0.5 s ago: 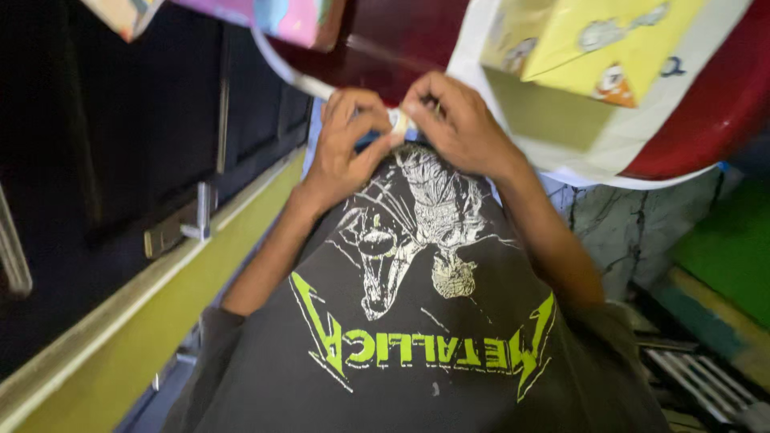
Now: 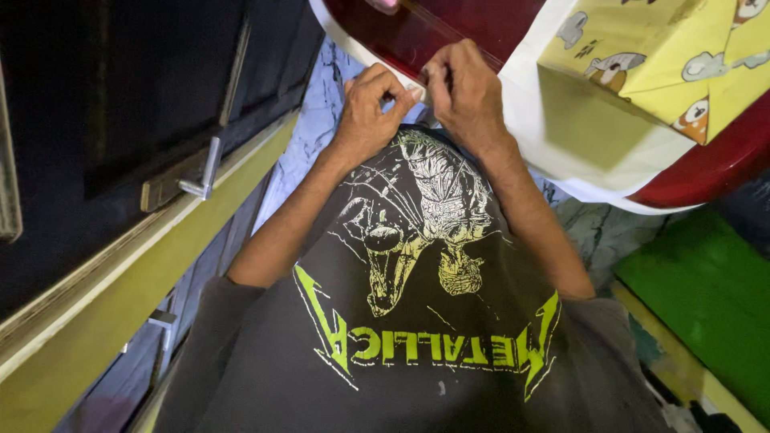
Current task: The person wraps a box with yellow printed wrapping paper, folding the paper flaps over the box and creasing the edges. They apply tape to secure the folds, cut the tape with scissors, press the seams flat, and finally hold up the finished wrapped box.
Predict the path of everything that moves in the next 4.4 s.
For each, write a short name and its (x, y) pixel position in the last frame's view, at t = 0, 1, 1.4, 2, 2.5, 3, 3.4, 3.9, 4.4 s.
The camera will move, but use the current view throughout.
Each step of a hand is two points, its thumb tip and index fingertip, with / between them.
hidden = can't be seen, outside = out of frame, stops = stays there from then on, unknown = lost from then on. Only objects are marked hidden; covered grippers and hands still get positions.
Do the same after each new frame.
box wrapped in yellow animal-print paper: (668, 60) (668, 60) (668, 60) (653, 33) (658, 27) (658, 23) (651, 19) (616, 39) (599, 41)
small strip of tape: (416, 91) (438, 75) (434, 71) (428, 63) stops
left hand: (418, 96)/(400, 104) (424, 88)/(406, 99) (417, 83)/(396, 94) (328, 73)/(324, 41) (469, 77)/(466, 46) (614, 40)/outside (609, 29)/outside (552, 57)/outside (487, 97)/(539, 22)
right hand: (426, 63)/(435, 64) (439, 49)/(463, 48) (529, 161)/(584, 127) (592, 104)/(669, 35) (579, 84)/(660, 38) (585, 97)/(724, 29) (633, 66)/(762, 8) (643, 80)/(664, 32) (573, 114)/(636, 68)

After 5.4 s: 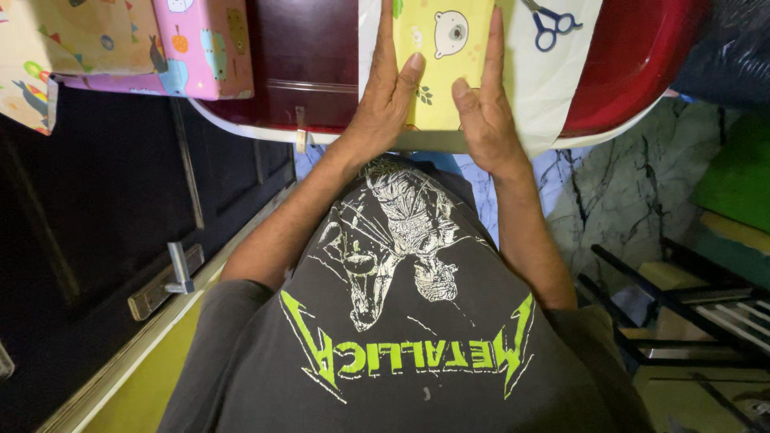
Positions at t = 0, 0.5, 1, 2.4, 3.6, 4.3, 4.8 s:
box wrapped in yellow animal-print paper: (444, 60) (442, 60) (439, 57) (442, 97) (449, 67) (442, 67) (441, 66)
left hand: (419, 59)/(386, 5) (419, 63)/outside (409, 18)/outside (376, 16)/(410, 32) (388, 10)/(388, 5) outside (397, 6)/outside
right hand: (453, 77)/(498, 12) (490, 2)/outside outside (514, 30)/outside (484, 33)/outside outside outside

